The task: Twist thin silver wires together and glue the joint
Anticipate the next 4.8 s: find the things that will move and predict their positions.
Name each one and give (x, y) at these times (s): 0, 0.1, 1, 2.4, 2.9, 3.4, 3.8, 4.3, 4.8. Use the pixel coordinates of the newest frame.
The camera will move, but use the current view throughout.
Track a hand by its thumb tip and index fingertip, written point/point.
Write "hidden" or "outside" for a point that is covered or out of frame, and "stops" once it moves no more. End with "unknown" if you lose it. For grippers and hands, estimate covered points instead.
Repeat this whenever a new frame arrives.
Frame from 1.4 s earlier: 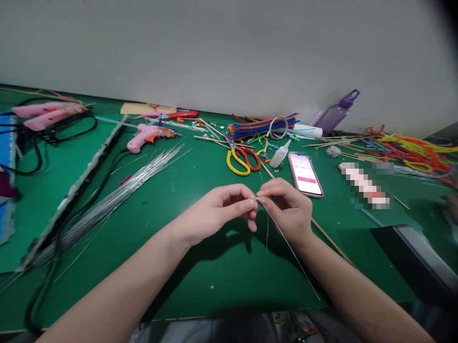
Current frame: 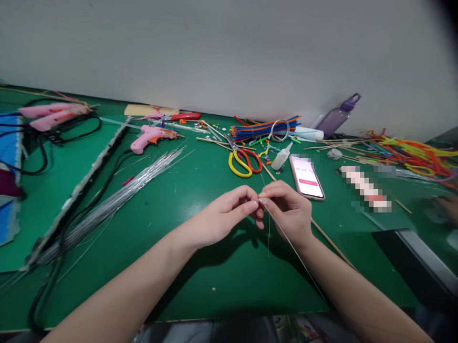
left hand: (263, 203)/(261, 213) (263, 202)/(261, 212) (263, 204)/(256, 217) (262, 205)/(257, 214) (263, 205)/(254, 216) (263, 206)/(256, 215) (262, 205)/(258, 216) (262, 201)/(253, 213) (260, 200)/(251, 212)

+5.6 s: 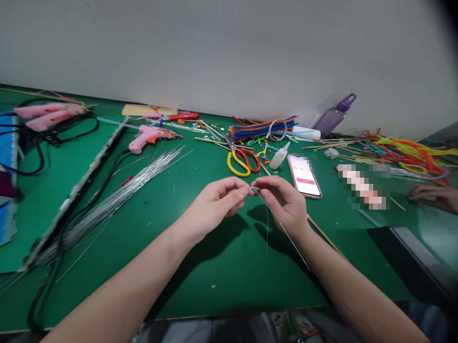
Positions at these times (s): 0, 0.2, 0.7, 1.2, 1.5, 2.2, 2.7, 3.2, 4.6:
thin silver wire: (250, 189) (247, 183) (250, 185) (251, 179) (253, 183) (253, 186) (254, 189) stops
thin silver wire: (264, 200) (255, 182) (257, 186) (262, 179) (261, 184) (260, 187) stops
left hand: (252, 188)/(252, 196) (248, 182)/(247, 190) (248, 189)/(248, 189) (245, 187)/(244, 186) (247, 190)/(247, 180) (249, 193)/(254, 182) (250, 192)/(254, 187) (250, 196)/(254, 186) (243, 194)/(250, 184)
right hand: (263, 193)/(256, 182) (280, 184)/(265, 176) (260, 192)/(257, 190) (267, 188)/(263, 187) (265, 192)/(262, 191) (263, 195)/(261, 194) (264, 196)/(260, 194) (264, 196)/(260, 194) (267, 194)/(264, 190)

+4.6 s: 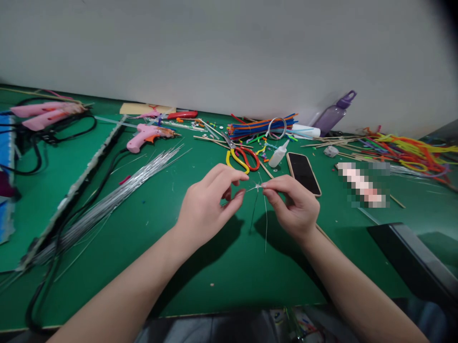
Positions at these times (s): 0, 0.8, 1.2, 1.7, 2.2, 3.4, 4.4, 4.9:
left hand: (241, 192)/(248, 182) (257, 202)/(260, 189) (256, 197)/(255, 189) (250, 196)/(253, 187) (252, 196)/(251, 184) (256, 196)/(255, 195) (254, 196)/(254, 197) (252, 193)/(254, 194)
right hand: (265, 192)/(262, 189) (266, 194)/(262, 190) (265, 196)/(263, 185) (260, 197)/(260, 195) (257, 200)/(253, 197) (256, 199)/(252, 198) (256, 199)/(255, 198) (258, 199)/(261, 195)

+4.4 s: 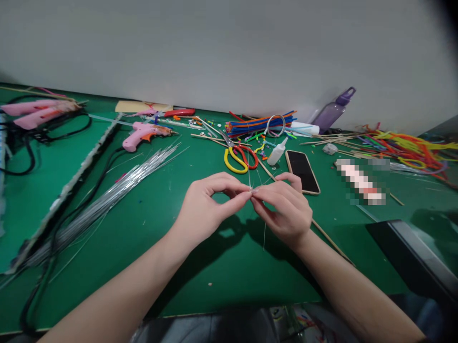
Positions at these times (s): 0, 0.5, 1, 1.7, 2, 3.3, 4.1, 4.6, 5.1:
left hand: (251, 195)/(251, 196) (249, 192)/(251, 193) (251, 195)/(254, 195) (251, 197)/(253, 198) (252, 198)/(250, 200) (251, 196)/(251, 197) (249, 197)/(250, 201) (250, 196)/(250, 198) (244, 189)/(247, 184)
right hand: (253, 197)/(252, 197) (256, 198)/(258, 194) (257, 195)/(253, 192) (257, 198)/(253, 196) (257, 198)/(252, 196) (256, 198)/(253, 195) (256, 201)/(252, 197) (255, 197)/(252, 195) (258, 193)/(258, 190)

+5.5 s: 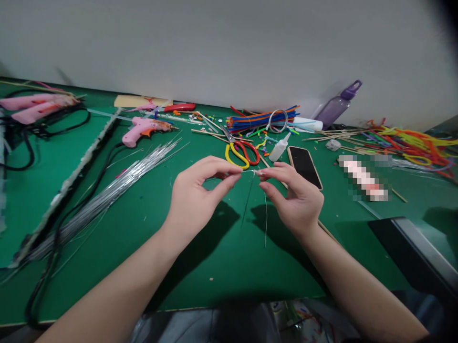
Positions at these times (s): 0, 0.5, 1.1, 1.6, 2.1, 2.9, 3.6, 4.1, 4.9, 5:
thin silver wire: (248, 172) (248, 171) (246, 170) (243, 167) (241, 167) (239, 166) (239, 166) (234, 165) stops
thin silver wire: (257, 173) (256, 172) (253, 171) (249, 169) (245, 167) (242, 166) (242, 166) (237, 165) (231, 165) (233, 167)
left hand: (240, 176)/(243, 175) (244, 177)/(243, 175) (244, 177)/(241, 175) (240, 172)/(237, 170) (239, 170)/(235, 169) (239, 171)/(235, 168) (239, 170)/(236, 169) (233, 168)/(230, 168) (226, 168)/(229, 166) (229, 170)/(231, 169)
right hand: (261, 185)/(260, 175) (261, 183)/(258, 179) (260, 183)/(254, 180) (304, 159)/(320, 155) (293, 174)/(319, 158) (318, 159)/(313, 160) (328, 155)/(320, 160) (328, 141)/(306, 144) (232, 172)/(230, 163) (235, 171)/(231, 164)

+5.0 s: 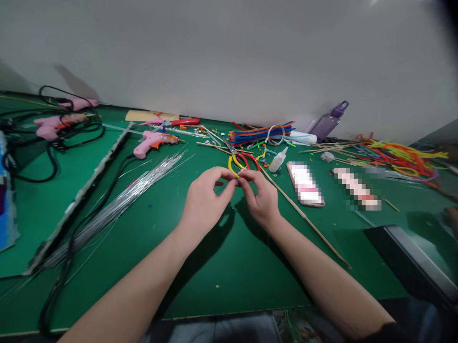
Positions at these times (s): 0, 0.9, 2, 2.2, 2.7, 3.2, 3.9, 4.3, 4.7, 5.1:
thin silver wire: (237, 178) (240, 180) (241, 178) (241, 177) (229, 189) (214, 178) (211, 177) (221, 187) (228, 192) (228, 191)
thin silver wire: (239, 178) (242, 180) (243, 178) (244, 177) (242, 180) (246, 191) (240, 190) (238, 198) (244, 194) (245, 197)
left hand: (236, 181)/(237, 180) (240, 184)/(242, 181) (239, 183)/(242, 179) (239, 184)/(242, 182) (236, 183)/(238, 182) (221, 169)/(224, 171) (215, 163)/(213, 164) (230, 181)/(227, 184) (235, 189)/(234, 193) (233, 188)/(233, 192)
right hand: (241, 182)/(237, 176) (244, 187)/(240, 184) (245, 180)/(244, 179) (246, 181)/(243, 177) (246, 183)/(244, 181) (278, 159)/(275, 153) (249, 172)/(246, 165) (237, 189)/(233, 173) (238, 183)/(236, 185) (239, 183)/(236, 186)

